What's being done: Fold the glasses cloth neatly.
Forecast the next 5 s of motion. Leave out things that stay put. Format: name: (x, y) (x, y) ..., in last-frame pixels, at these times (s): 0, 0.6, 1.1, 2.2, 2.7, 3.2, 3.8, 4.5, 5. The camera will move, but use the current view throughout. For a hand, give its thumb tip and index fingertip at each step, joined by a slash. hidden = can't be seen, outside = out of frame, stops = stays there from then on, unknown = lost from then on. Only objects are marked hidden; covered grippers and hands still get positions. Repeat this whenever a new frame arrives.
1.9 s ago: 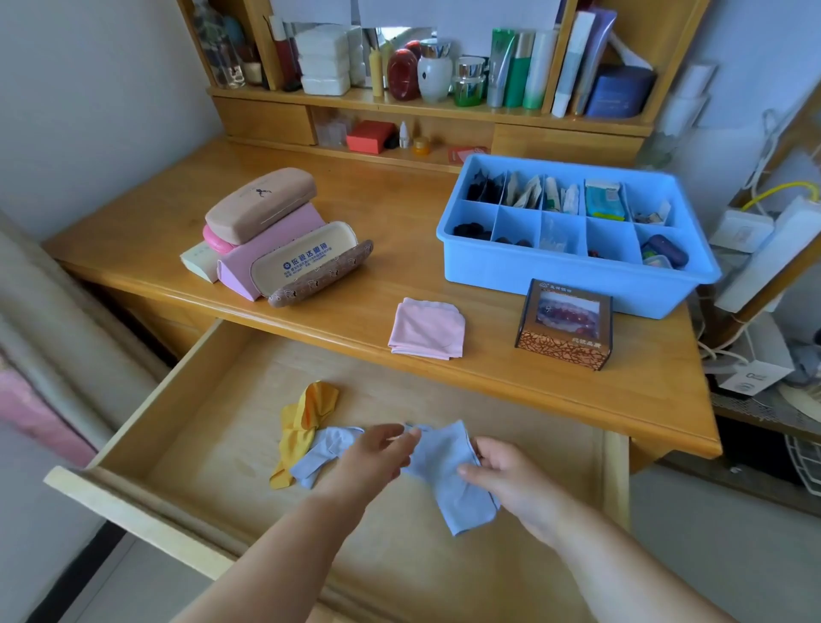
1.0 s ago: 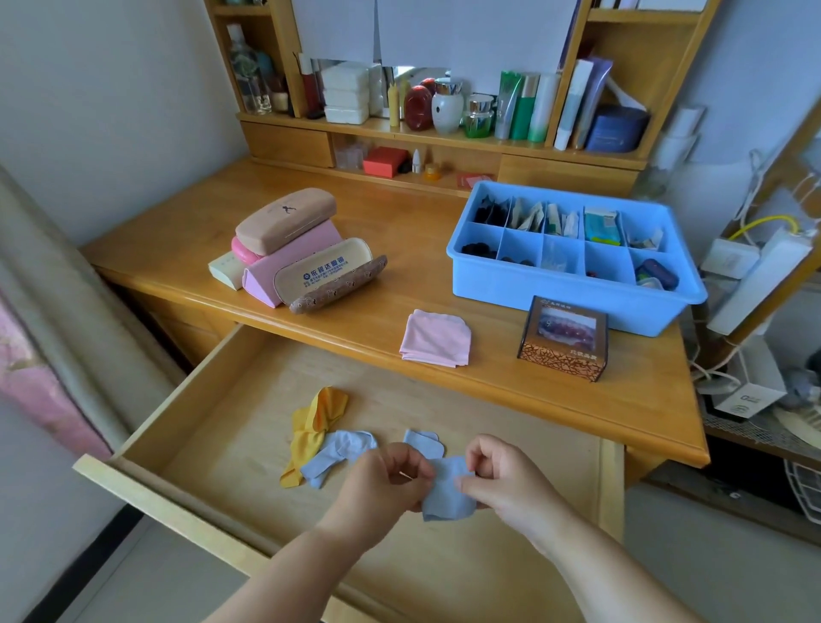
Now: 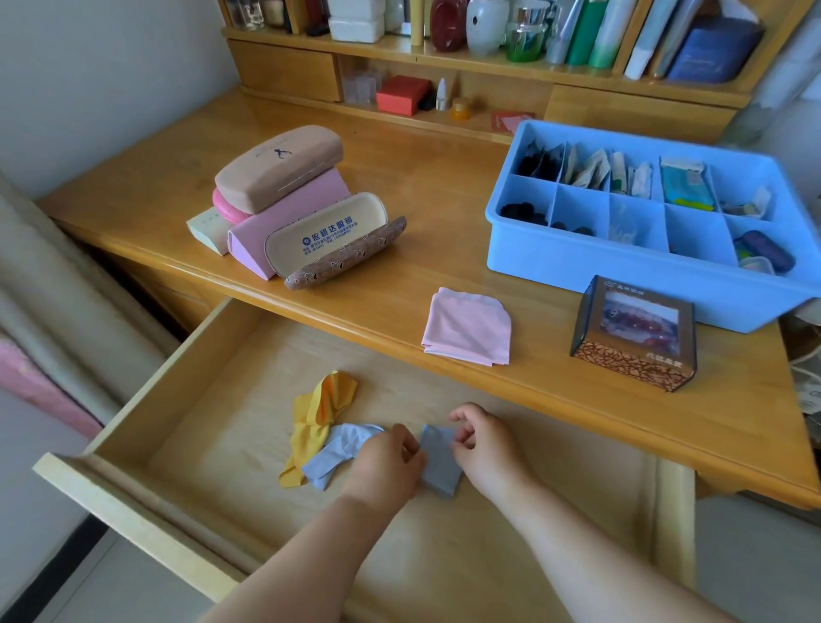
light blue printed glasses cloth: (337, 451) (379, 445) (440, 522) (503, 519) (492, 537) (489, 509) (498, 515) (522, 532) (602, 586)
left hand: (420, 447)/(415, 450) (364, 424)/(367, 427) (428, 472)/(440, 468) (432, 451)/(441, 466) (436, 565)/(442, 571) (446, 451)/(455, 449) (483, 466)/(486, 449) (491, 472)/(515, 496) (496, 504)/(532, 541)
right hand: (455, 444)/(445, 421) (443, 491)/(436, 488) (476, 476)/(446, 473) (566, 455)/(560, 464) (542, 589)/(570, 616) (547, 512)/(560, 532) (522, 482)/(523, 461) (522, 485)/(507, 476) (612, 520)/(633, 566)

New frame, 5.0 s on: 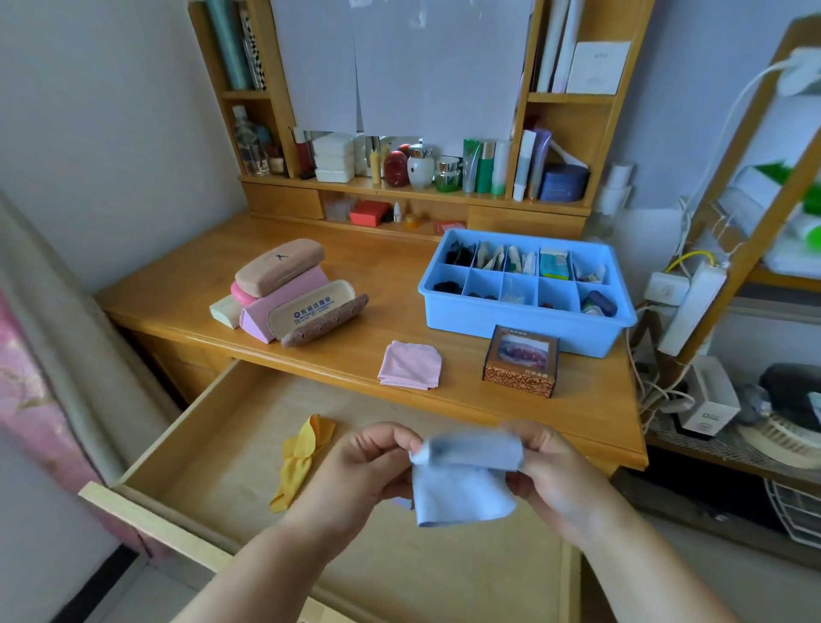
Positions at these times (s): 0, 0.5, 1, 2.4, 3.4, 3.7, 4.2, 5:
light blue printed glasses cloth: (464, 479) (449, 469) (435, 431) (366, 336) (414, 361) stops
plain pink glasses cloth: (410, 365) (410, 365) (410, 365) (452, 332) (469, 354) (410, 397) (421, 431) (446, 479)
left hand: (412, 452)/(428, 461) (403, 430)/(423, 443) (404, 444)/(424, 419) (353, 338)/(358, 313) (386, 362)/(398, 347) (408, 379)/(431, 384) (398, 418)/(421, 407) (437, 434)/(445, 432)
right hand: (485, 459)/(477, 462) (490, 441)/(472, 461) (448, 418)/(435, 413) (474, 308)/(459, 310) (484, 328)/(473, 341) (417, 405)/(406, 398) (456, 425)/(452, 430) (457, 441)/(450, 425)

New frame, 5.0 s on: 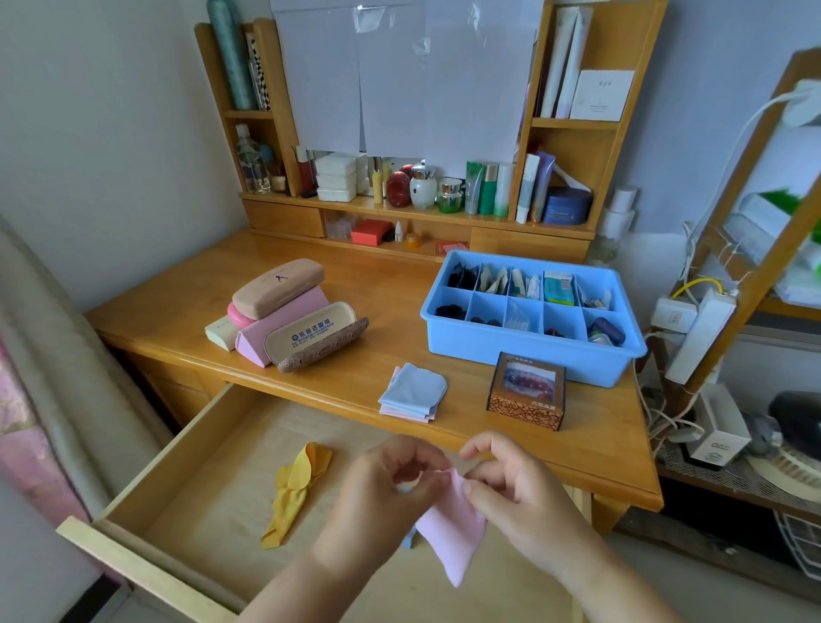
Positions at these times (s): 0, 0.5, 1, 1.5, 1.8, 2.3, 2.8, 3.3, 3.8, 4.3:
plain pink glasses cloth: (452, 527) (430, 531) (441, 498) (436, 579) (432, 590) (436, 607) (443, 620) (437, 553) (434, 509) (444, 523)
left hand: (441, 474)/(450, 473) (392, 484)/(394, 487) (380, 479)/(381, 481) (385, 509)/(386, 514) (387, 557)/(392, 554) (375, 605)/(393, 609) (435, 558)/(435, 542) (399, 543)/(396, 545) (383, 487)/(383, 491) (452, 501)/(444, 520)
right hand: (463, 484)/(455, 466) (475, 573)/(479, 550) (485, 510)/(495, 516) (486, 521)/(482, 525) (480, 574)/(472, 580) outside (443, 566)/(453, 567) (482, 560)/(482, 571) (477, 508)/(480, 513) (445, 501)/(439, 515)

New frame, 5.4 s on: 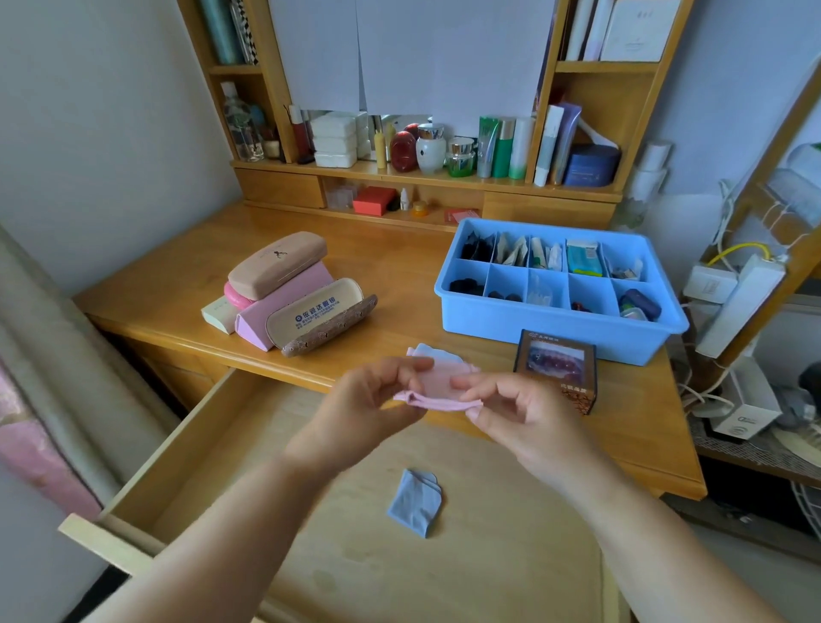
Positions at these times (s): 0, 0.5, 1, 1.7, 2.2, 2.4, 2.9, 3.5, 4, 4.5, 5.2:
plain pink glasses cloth: (439, 387) (431, 360) (435, 371) stops
yellow glasses cloth: (309, 478) (309, 478) (309, 478) (390, 519) (477, 514) (484, 532) (460, 513) (458, 527) (455, 530) (462, 546) (469, 510)
left hand: (419, 412)/(418, 402) (387, 378)/(411, 383) (312, 464)/(298, 445) (389, 467)/(391, 479) (400, 457)/(406, 479) (411, 463)/(414, 483) (414, 535)/(417, 538) (419, 496)/(418, 508) (417, 492)/(416, 480) (451, 490)/(455, 489) (450, 490)/(457, 492)
right hand: (463, 411)/(455, 407) (444, 400)/(434, 396) (417, 554)/(420, 550) (388, 485)/(379, 443) (509, 498)/(515, 491) (516, 492)/(523, 484) (508, 522)/(509, 535) (510, 545)/(502, 532) (492, 534)/(485, 524) (461, 498)/(459, 484) (477, 486)/(471, 480)

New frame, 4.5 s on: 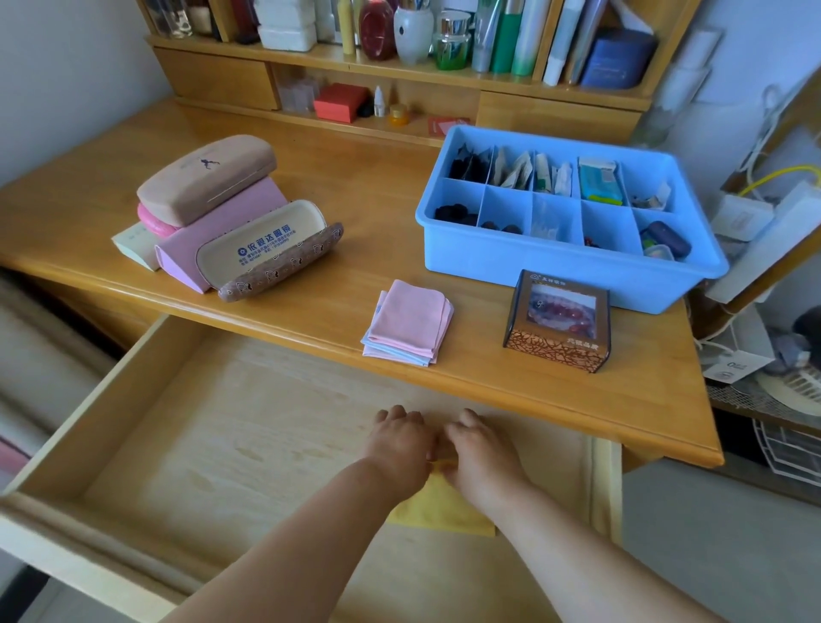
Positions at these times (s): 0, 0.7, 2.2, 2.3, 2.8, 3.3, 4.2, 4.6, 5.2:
small blue glasses cloth: (388, 463) (388, 463) (388, 463) (388, 463) (388, 463) (388, 463) (388, 463) (406, 466) (415, 301)
yellow glasses cloth: (440, 505) (457, 511) (467, 539) (464, 529) (471, 506) (444, 460) (400, 316) stops
left hand: (429, 448)/(434, 446) (431, 470)/(439, 466) (416, 458)/(392, 473) (430, 450)/(392, 445) (426, 443)/(467, 422) (399, 455)/(431, 412) (366, 434)/(363, 428) (395, 457)/(388, 453) (395, 282)/(405, 280)
right hand: (440, 456)/(438, 441) (463, 462)/(456, 454) (486, 466)/(476, 502) (485, 459)/(478, 501) (512, 389)/(442, 450) (454, 440)/(470, 383) (422, 468)/(421, 472) (415, 485)/(430, 427) (422, 293)/(446, 267)

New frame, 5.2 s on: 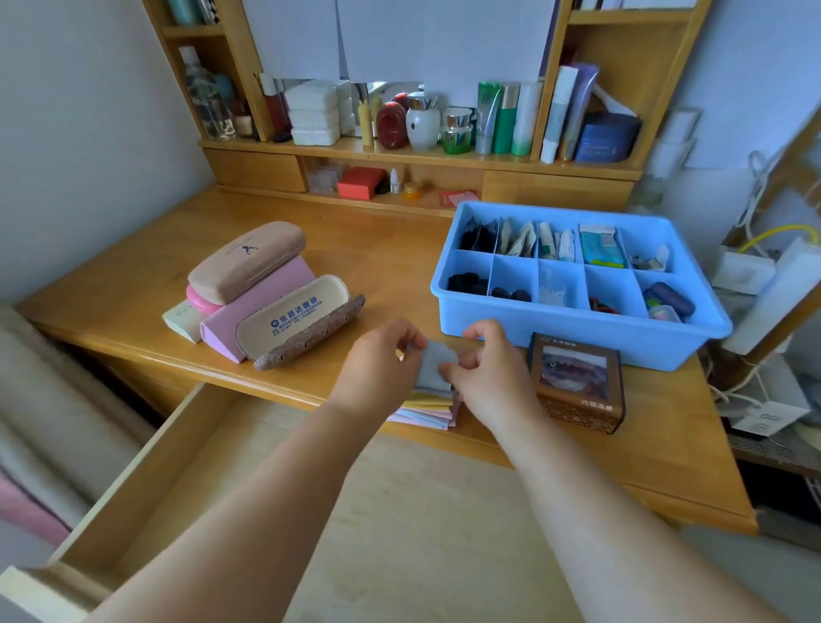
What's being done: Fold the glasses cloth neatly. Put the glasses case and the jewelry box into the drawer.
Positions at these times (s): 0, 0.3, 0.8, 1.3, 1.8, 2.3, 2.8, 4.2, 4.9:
small blue glasses cloth: (434, 367) (420, 377) (420, 377) (420, 377) (420, 377) (420, 377) (419, 371) (372, 484) (395, 483)
yellow glasses cloth: (428, 401) (428, 401) (428, 401) (428, 401) (428, 401) (428, 401) (373, 373) (315, 526) (403, 511)
stack of folded glasses cloths: (428, 403) (428, 403) (428, 403) (428, 403) (428, 403) (428, 403) (418, 380) (372, 491) (397, 480)
brown patterned glasses case: (300, 322) (300, 322) (300, 320) (394, 398) (340, 421) (287, 422) (286, 440) (363, 473) (389, 457)
left hand: (414, 349)/(424, 348) (398, 361)/(401, 343) (284, 362)/(275, 356) (369, 505)/(365, 498) (299, 451)/(307, 422) (243, 447)/(243, 418) (255, 465)/(254, 437) (325, 487)/(336, 456) (365, 495)/(373, 458)
right hand: (440, 359)/(461, 334) (439, 357)/(442, 339) (397, 430)/(410, 358) (405, 406)/(388, 400) (389, 384)/(388, 402) (402, 432)/(410, 390) (423, 415)/(422, 397) (401, 498)/(389, 470) (431, 459)/(413, 465)

